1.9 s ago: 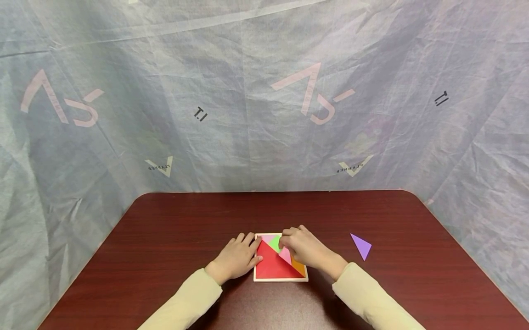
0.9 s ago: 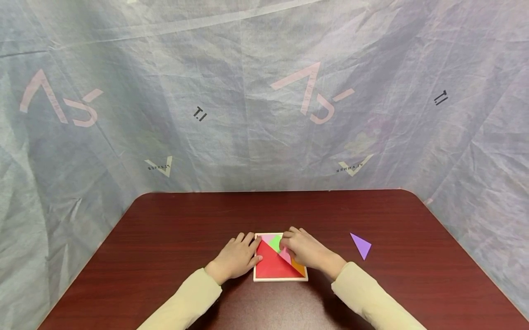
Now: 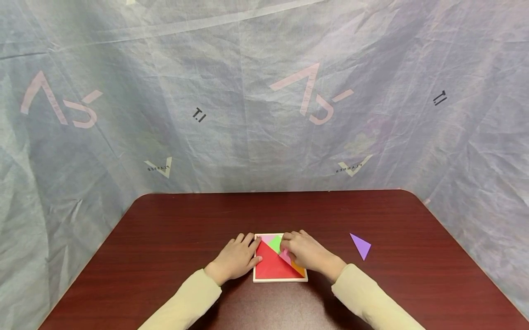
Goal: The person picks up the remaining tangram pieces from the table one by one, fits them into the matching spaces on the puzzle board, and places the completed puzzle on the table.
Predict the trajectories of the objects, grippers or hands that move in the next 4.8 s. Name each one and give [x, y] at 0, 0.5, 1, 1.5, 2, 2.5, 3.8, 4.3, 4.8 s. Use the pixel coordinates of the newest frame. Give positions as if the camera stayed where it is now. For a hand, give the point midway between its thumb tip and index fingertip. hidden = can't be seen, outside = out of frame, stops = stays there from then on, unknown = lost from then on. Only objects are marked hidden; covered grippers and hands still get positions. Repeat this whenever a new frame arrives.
right hand: [286, 255] [287, 255] [287, 255] [292, 251] [303, 246] [318, 243] [354, 242] [358, 244] [359, 246]

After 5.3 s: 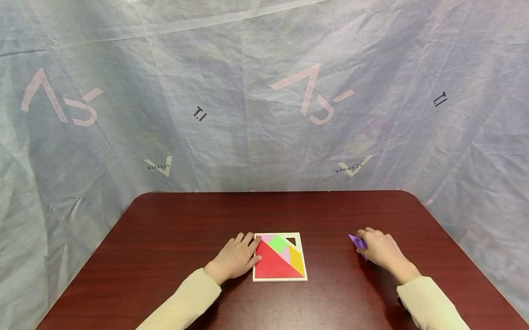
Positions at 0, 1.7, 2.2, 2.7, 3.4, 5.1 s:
purple triangle tangram piece: [360, 245] [355, 245] [354, 244] [353, 241] [353, 240] [338, 236]
right hand: [359, 246] [357, 247] [358, 246] [358, 243] [358, 243] [346, 239]

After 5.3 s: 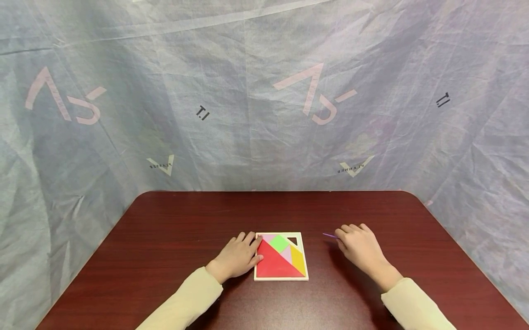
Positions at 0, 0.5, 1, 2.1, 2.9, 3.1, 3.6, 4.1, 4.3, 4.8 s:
purple triangle tangram piece: [333, 237] [320, 237] [309, 236] [291, 234] [289, 232] [289, 232] [289, 233] [289, 236] stops
right hand: [342, 240] [329, 241] [317, 239] [301, 237] [299, 236] [298, 235] [298, 235] [295, 238] stops

